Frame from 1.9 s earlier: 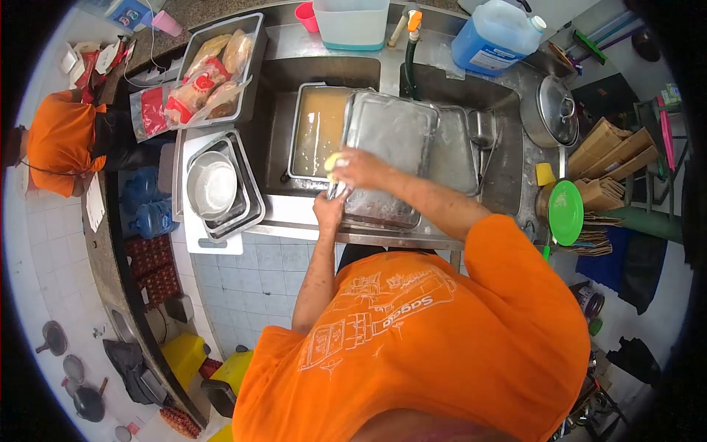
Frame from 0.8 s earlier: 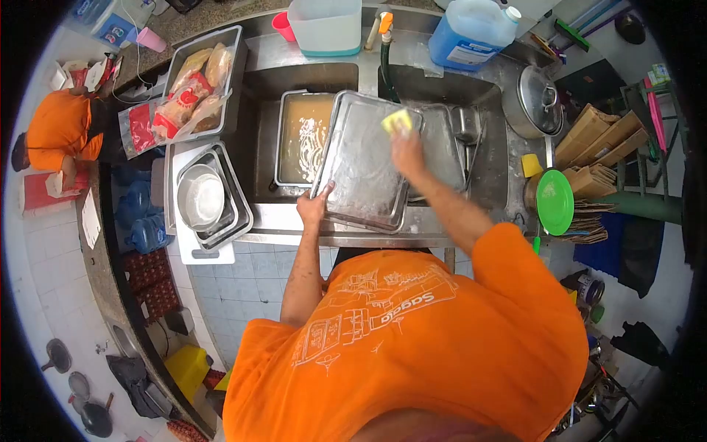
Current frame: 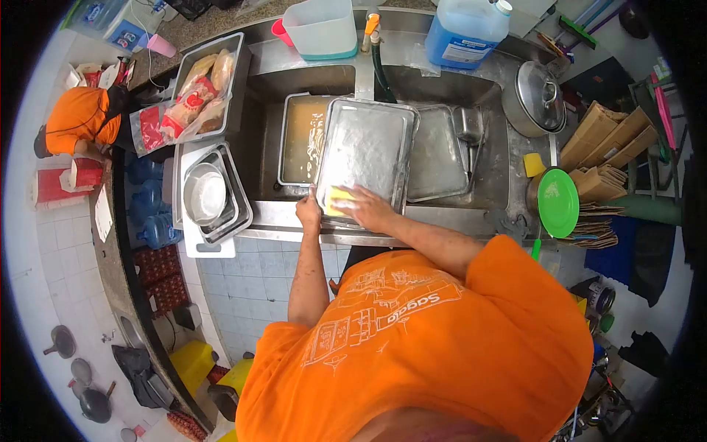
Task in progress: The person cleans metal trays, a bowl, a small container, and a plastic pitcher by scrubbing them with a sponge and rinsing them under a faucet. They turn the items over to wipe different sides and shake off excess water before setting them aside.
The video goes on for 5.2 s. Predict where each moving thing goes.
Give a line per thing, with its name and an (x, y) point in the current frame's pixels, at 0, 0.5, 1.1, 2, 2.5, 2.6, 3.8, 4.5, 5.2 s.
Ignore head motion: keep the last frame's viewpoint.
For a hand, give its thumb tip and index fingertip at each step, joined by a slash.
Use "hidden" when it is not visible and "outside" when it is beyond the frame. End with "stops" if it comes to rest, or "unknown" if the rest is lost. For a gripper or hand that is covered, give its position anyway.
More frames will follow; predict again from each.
yellow sponge: (338, 201) (401, 119) (417, 191) (366, 122) (338, 111) (340, 111) (506, 77) (499, 137) (511, 121)
large metal tray: (367, 160) (360, 158) (368, 161) (376, 159) (374, 160) (373, 163) (463, 134) (444, 127) (491, 237)
left hand: (313, 184)/(317, 204) (342, 193)/(313, 200) (374, 186)/(354, 167) (392, 194)/(375, 167) (326, 146)/(319, 147) (321, 132)/(333, 139) (445, 114)/(441, 123) (342, 127)/(367, 145) (477, 177)/(468, 177)
right hand: (349, 212)/(336, 206) (389, 131)/(402, 125) (414, 198)/(417, 195) (364, 124)/(366, 116) (337, 119)/(338, 103) (337, 113)/(342, 105) (501, 66)/(502, 53) (507, 98)/(497, 103) (524, 190)/(513, 180)

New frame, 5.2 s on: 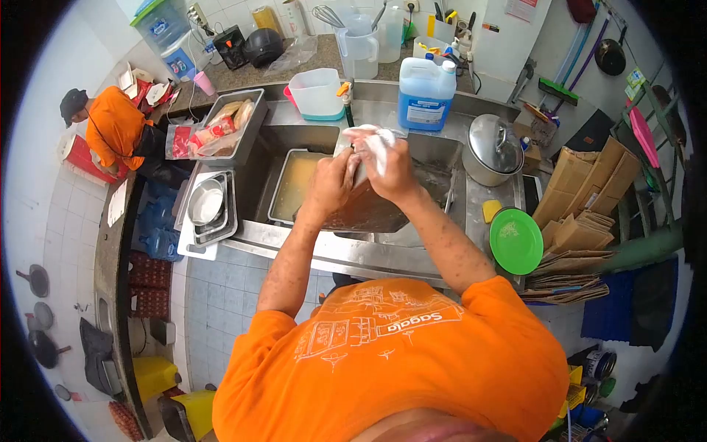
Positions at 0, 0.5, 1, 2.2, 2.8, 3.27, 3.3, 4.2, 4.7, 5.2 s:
yellow sponge: (439, 152) (444, 140) (419, 131) (371, 144) (422, 172) (438, 169) (441, 169) (398, 135) (275, 209) (232, 223)
large metal tray: (365, 199) (367, 183) (395, 178) (373, 200) (368, 157) (357, 157) (358, 158) (302, 168) (171, 234) (172, 279)
left hand: (354, 157)/(352, 161) (293, 171)/(297, 180) (363, 188)/(354, 189) (367, 151)/(368, 157) (281, 158)/(305, 167) (241, 170)/(266, 146) (239, 175)/(261, 146) (257, 233)/(264, 217) (174, 297)/(166, 291) (185, 322)/(176, 324)
right hand: (361, 143)/(354, 138) (447, 128)/(443, 136) (421, 119)/(427, 131) (379, 148)/(368, 124) (435, 139)/(422, 134) (444, 161)/(432, 165) (447, 161)/(435, 164) (406, 119)/(398, 123) (267, 201)/(270, 202) (224, 213)/(230, 213)

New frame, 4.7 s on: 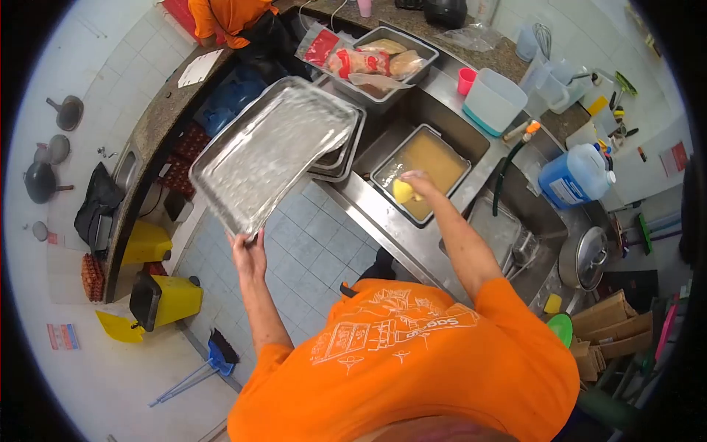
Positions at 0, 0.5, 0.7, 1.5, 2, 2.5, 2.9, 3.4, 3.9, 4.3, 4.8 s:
yellow sponge: (403, 190) (338, 167) (353, 167) (341, 179) (401, 186) (509, 279) (490, 285) (484, 288) (484, 279) (479, 282) (484, 279)
large metal tray: (274, 152) (242, 197) (242, 193) (327, 151) (327, 144) stops
large metal tray: (490, 233) (490, 233) (490, 233) (490, 233) (490, 233) (483, 246) (472, 244) (472, 242) (469, 242) (468, 241) (474, 239)
stack of metal pans and round bowl: (341, 155) (320, 129) (327, 130) (327, 143) (323, 135) stops
left hand: (247, 234)/(236, 218) (237, 256)/(221, 248) (237, 252)/(221, 244) (332, 194)/(318, 192) (312, 203)/(297, 203) (411, 218)/(405, 208) (378, 275)/(372, 268) (399, 276)/(395, 268) (386, 285)/(383, 279) (389, 288)/(385, 282) (403, 268)/(400, 263)
right hand: (401, 178)/(400, 179) (336, 152)/(340, 154) (351, 151)/(351, 150) (343, 166)/(345, 168) (397, 177)/(395, 184) (503, 274)/(505, 278) (489, 280)/(488, 283) (487, 284)/(486, 284) (484, 280)/(485, 283) (481, 278)/(484, 283) (485, 272)/(487, 276)

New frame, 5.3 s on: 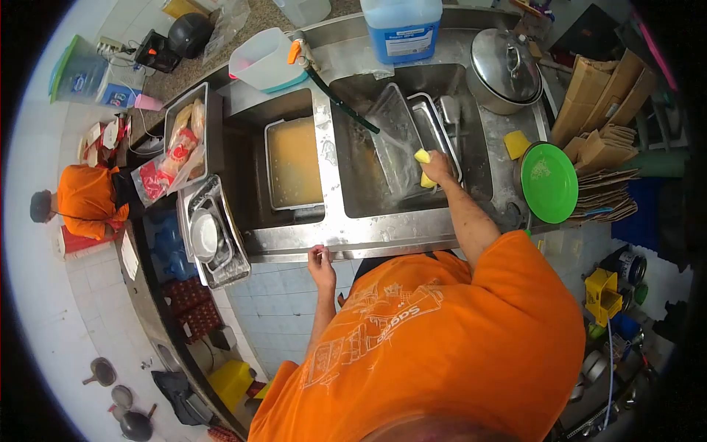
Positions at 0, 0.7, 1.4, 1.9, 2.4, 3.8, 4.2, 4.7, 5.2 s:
yellow sponge: (425, 167) (443, 148) (464, 173) (474, 176) (482, 173) (371, 62) (235, 49) (239, 66) (245, 87)
large metal tray: (398, 141) (409, 142) (407, 174) (414, 177) (409, 131) (322, 184) (315, 198) (313, 195) (318, 191)
left hand: (325, 251)/(323, 249) (339, 237)/(338, 235) (353, 201)/(369, 198) (361, 210)/(362, 202) (370, 213)/(364, 201) (275, 222)/(284, 224) (278, 235)/(280, 233) (281, 234)/(287, 237) (287, 229)/(282, 226)
right hand: (422, 163)/(428, 157) (438, 143)/(442, 140) (462, 168)/(458, 169) (473, 172)/(468, 173) (471, 170)/(477, 155) (377, 58)/(373, 52) (237, 45)/(233, 37) (257, 78)/(260, 74) (241, 76)/(244, 74)

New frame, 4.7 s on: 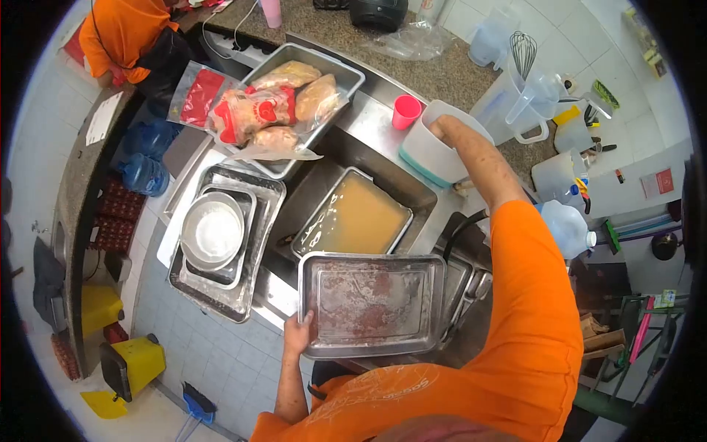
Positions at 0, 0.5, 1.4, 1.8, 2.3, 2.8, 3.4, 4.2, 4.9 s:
yellow sponge: (460, 152) (450, 184) (384, 273) (375, 261) (380, 270) (384, 288) (371, 312) (380, 346) (373, 338)
large metal tray: (371, 305) (378, 305) (392, 303) (406, 300) (407, 303) (411, 305) (417, 303) (422, 303) (427, 318)
left hand: (311, 314)/(310, 315) (321, 314)/(314, 304) (335, 319)/(326, 309) (349, 316)/(340, 306) (350, 316)/(341, 302) (357, 310)/(347, 299) (359, 312)/(349, 299) (365, 314)/(352, 302) (376, 310)/(367, 304)
right hand: (421, 145)/(420, 139) (464, 176)/(461, 170) (385, 280)/(393, 270) (375, 277)/(388, 264) (381, 281)/(383, 270) (387, 295)/(389, 288) (377, 321)/(377, 317) (380, 358)/(386, 348) (372, 349)/(371, 343)

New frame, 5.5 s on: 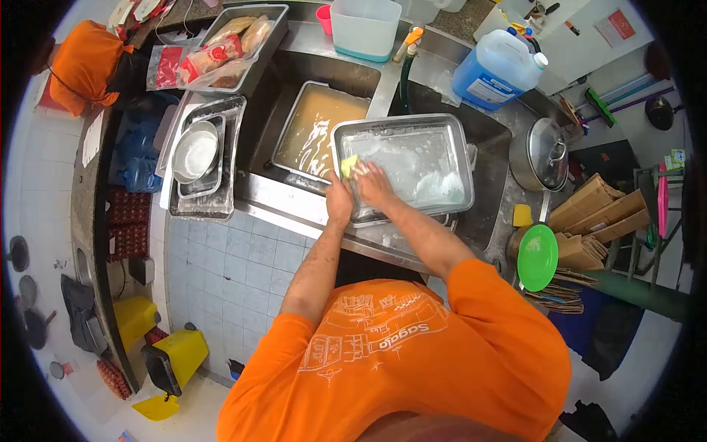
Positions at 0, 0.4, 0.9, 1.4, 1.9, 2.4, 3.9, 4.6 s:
yellow sponge: (350, 166) (388, 135) (343, 144) (341, 192) (353, 142) (357, 153) (342, 128) (365, 131)
large metal tray: (403, 168) (401, 170) (395, 164) (389, 169) (376, 179) (373, 187) (391, 162) (384, 157)
left hand: (346, 179)/(336, 173) (345, 186)/(334, 179) (341, 192)/(331, 190) (331, 180)/(307, 171) (332, 204)/(330, 201) (340, 214)/(335, 207) (332, 181)/(325, 177) (334, 195)/(324, 187)
right hand: (359, 178)/(352, 167) (399, 150)/(390, 138) (356, 159)/(353, 155) (352, 201)/(342, 197) (354, 156)/(355, 141) (359, 162)/(356, 146) (342, 140)/(343, 127) (359, 146)/(363, 129)

